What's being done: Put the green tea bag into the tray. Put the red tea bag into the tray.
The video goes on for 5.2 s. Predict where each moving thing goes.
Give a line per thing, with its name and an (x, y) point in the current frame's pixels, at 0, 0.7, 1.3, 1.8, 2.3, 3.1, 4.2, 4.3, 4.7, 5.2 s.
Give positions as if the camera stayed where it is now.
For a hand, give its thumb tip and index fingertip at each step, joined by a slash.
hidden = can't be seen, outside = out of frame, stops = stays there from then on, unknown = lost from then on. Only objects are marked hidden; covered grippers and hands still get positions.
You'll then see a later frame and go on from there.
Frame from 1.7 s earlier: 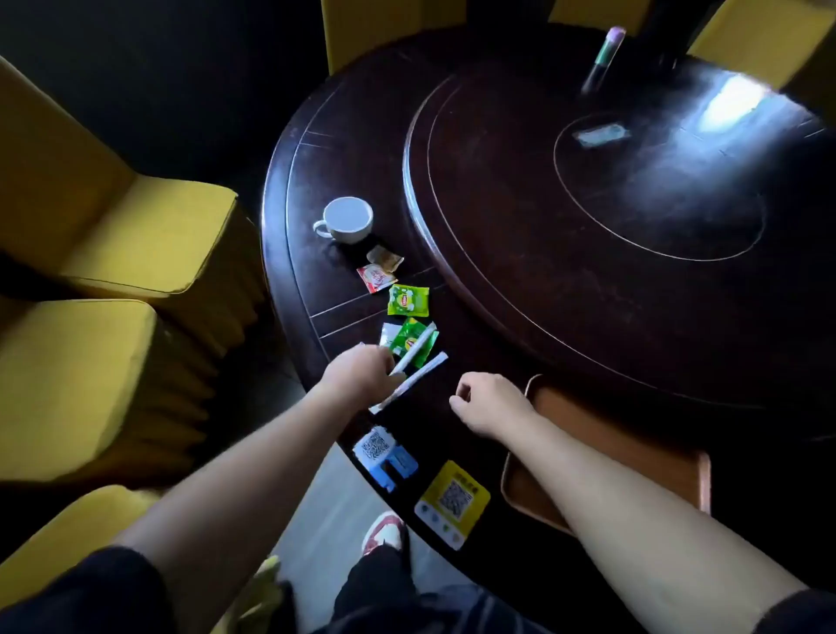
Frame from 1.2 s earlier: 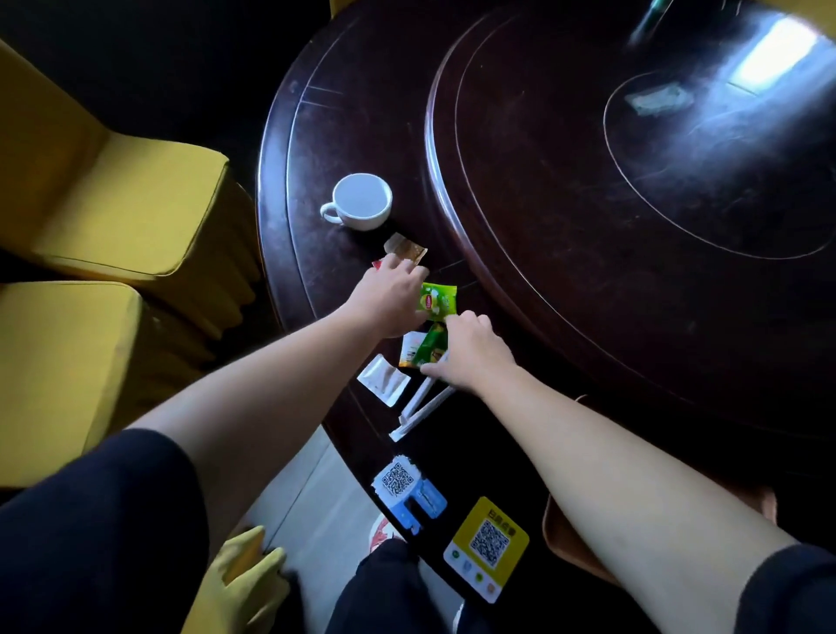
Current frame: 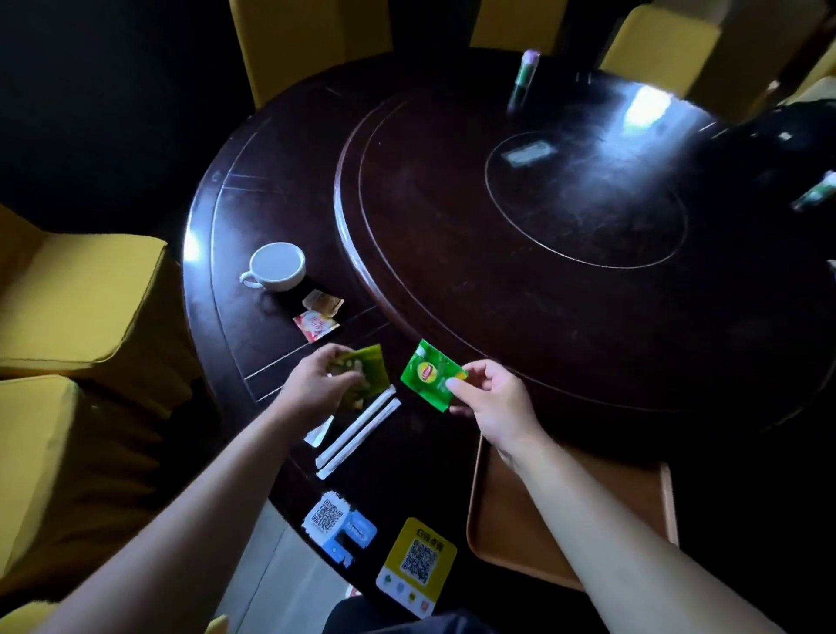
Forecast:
light green tea bag: (362, 373) (520, 450) (507, 443) (508, 432) stops
dark green tea bag: (432, 374) (550, 471) (544, 465) (543, 446) (548, 446) stops
red and white sachet: (315, 325) (315, 325) (315, 325) (315, 325) (315, 325) (315, 325) (308, 325) (299, 324) (373, 400) (501, 477)
red and white sachet: (336, 391) (336, 391) (336, 391) (336, 391) (336, 391) (336, 391) (339, 393) (346, 391) (433, 423) (552, 497)
left hand: (359, 379)/(359, 364) (523, 453)/(515, 431) (509, 492)/(517, 468) (501, 468)/(511, 451) (507, 465)/(504, 447) (309, 387)/(296, 378) (305, 323)/(293, 317) (299, 326)/(287, 324) (369, 402)/(369, 396) (507, 479)/(504, 473)
right hand: (451, 386)/(456, 380) (575, 496)/(570, 492) (550, 494)/(543, 463) (547, 471)/(549, 442) (548, 466)/(550, 442) (393, 398)/(398, 395) (337, 384)/(341, 378) (342, 380)/(346, 380) (437, 415)/(437, 402) (589, 520)/(558, 495)

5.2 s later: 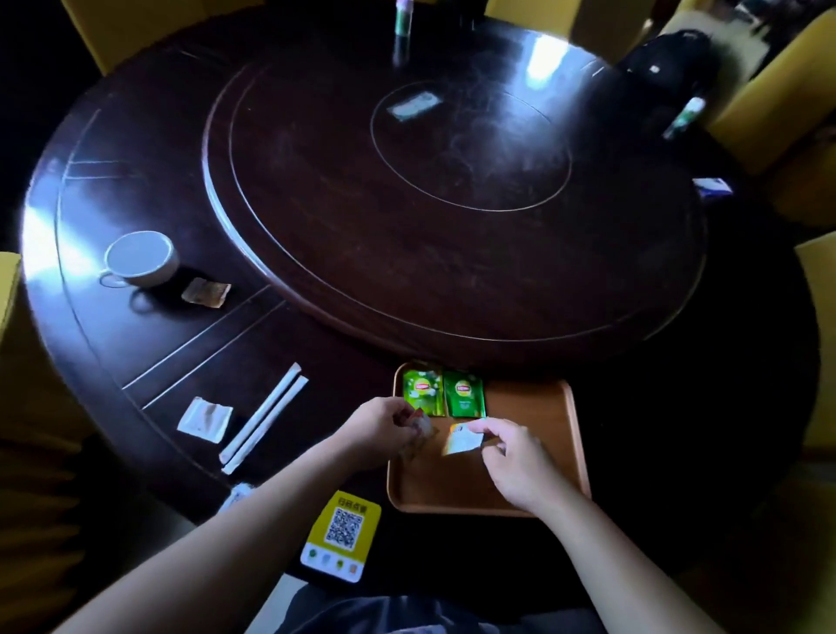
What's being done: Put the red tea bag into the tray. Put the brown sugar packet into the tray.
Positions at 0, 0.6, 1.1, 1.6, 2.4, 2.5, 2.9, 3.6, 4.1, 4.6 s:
red and white sachet: (415, 430) (428, 449) (423, 445) (426, 432) stops
brown sugar packet: (205, 293) (205, 293) (205, 293) (205, 293) (205, 293) (205, 293) (205, 293) (191, 292) (208, 334) (363, 420)
brown sugar packet: (205, 420) (205, 420) (205, 420) (205, 420) (205, 420) (205, 420) (202, 414) (197, 404) (205, 402) (282, 449)
left hand: (418, 430)/(416, 425) (428, 441)/(423, 420) (443, 492)/(438, 466) (443, 502)/(438, 446) (387, 446)/(374, 437) (349, 430)/(337, 422) (246, 434)/(217, 416) (203, 432)/(216, 420) (203, 428)/(215, 423) (277, 434)/(278, 436)
right hand: (494, 450)/(465, 434) (473, 440)/(469, 427) (470, 481)/(463, 459) (466, 472)/(459, 444) (429, 433)/(438, 434) (408, 421)/(419, 424) (286, 361)/(296, 353) (191, 304)/(201, 285) (204, 333)/(195, 336) (364, 417)/(363, 414)

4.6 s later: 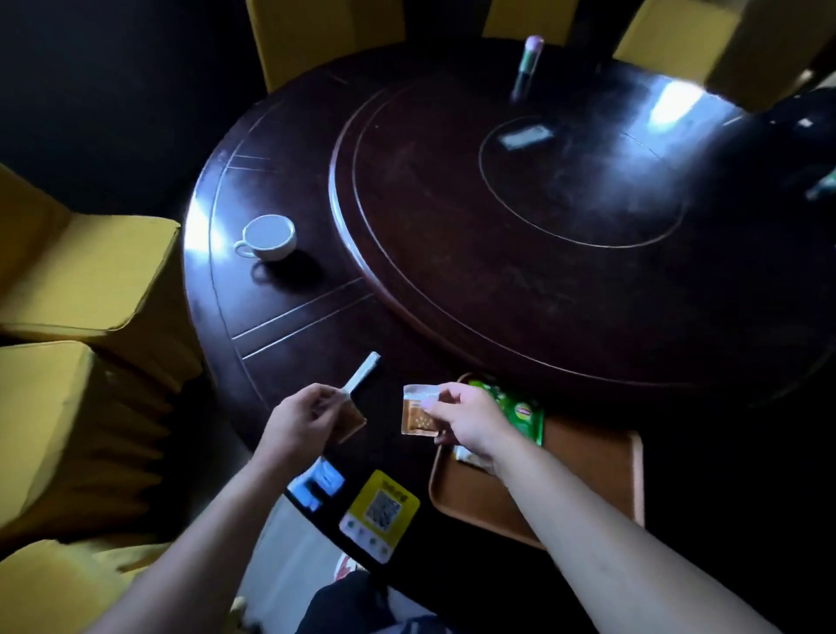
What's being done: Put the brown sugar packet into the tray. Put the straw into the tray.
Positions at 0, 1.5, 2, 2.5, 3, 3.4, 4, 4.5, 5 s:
brown sugar packet: (421, 410) (510, 499) (514, 499) hidden hidden hidden hidden (521, 512) (521, 512)
brown sugar packet: (345, 418) (462, 476) (470, 481) (467, 489) stops
paper-wrapped straw: (358, 375) (358, 375) (358, 375) (358, 375) (358, 375) (337, 393) (340, 389) (468, 395) (612, 474)
paper-wrapped straw: (363, 376) (363, 376) (363, 376) (363, 376) (363, 376) (339, 394) (341, 390) (478, 401) (657, 500)
left hand: (344, 403)/(345, 404) (476, 535)/(473, 494) (486, 573)/(477, 523) (429, 479)/(419, 457) (339, 408)/(326, 398) (326, 396)/(324, 407) (331, 400)/(334, 405) (464, 428)/(462, 437) (578, 497)/(572, 498)
right hand: (422, 407)/(422, 404) (512, 519)/(505, 487) (514, 540)/(501, 504) (494, 493)/(494, 487) (383, 419)/(381, 400) (368, 393)/(357, 387) (376, 382)/(364, 381) (460, 415)/(460, 421) (605, 494)/(603, 494)

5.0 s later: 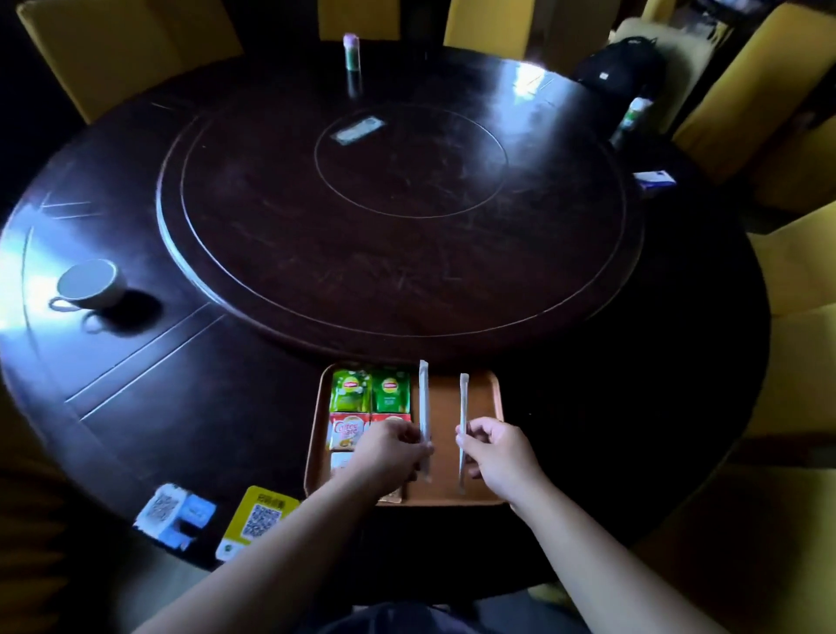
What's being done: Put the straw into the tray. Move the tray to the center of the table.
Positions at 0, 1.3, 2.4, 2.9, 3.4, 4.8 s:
paper-wrapped straw: (425, 418) (439, 434) (438, 276) stops
paper-wrapped straw: (464, 429) (468, 439) (461, 278) stops
brown tray: (408, 434) (408, 434) (408, 435) (406, 453) (404, 414) (408, 272)
left hand: (433, 449)/(427, 452) (449, 466)/(448, 414) (323, 433)/(313, 415) (303, 452)/(311, 448) (295, 415)/(297, 408) (335, 265)/(337, 266)
right hand: (459, 438)/(458, 439) (475, 454)/(472, 415) (501, 444)/(506, 427) (501, 464)/(502, 452) (509, 421)/(505, 412) (482, 279)/(479, 280)

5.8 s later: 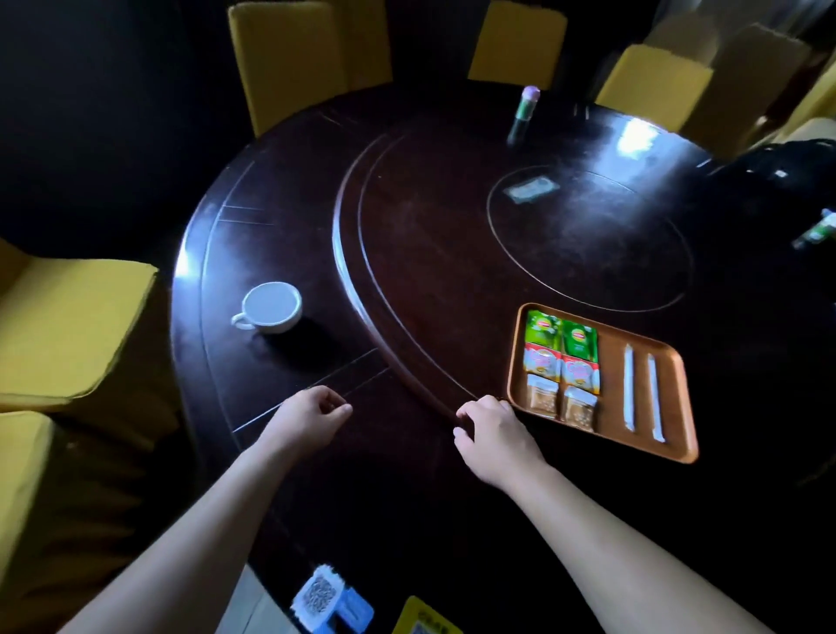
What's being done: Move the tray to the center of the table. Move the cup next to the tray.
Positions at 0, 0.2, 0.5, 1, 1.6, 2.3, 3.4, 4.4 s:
white cup: (272, 307) (272, 307) (272, 307) (279, 308) (370, 327) (494, 342) (493, 333) (497, 330)
left hand: (349, 409)/(344, 413) (282, 372)/(277, 374) (247, 332)/(226, 318) (253, 322)/(248, 329) (346, 350)/(340, 354) (472, 356)/(461, 359) (474, 331)/(471, 322) (504, 351)/(462, 307)
right hand: (457, 426)/(459, 413) (419, 413)/(423, 380) (405, 410)/(412, 374) (408, 414)/(412, 373) (450, 445)/(455, 410) (530, 478)/(534, 445) (527, 496)/(535, 451) (530, 502)/(541, 447)

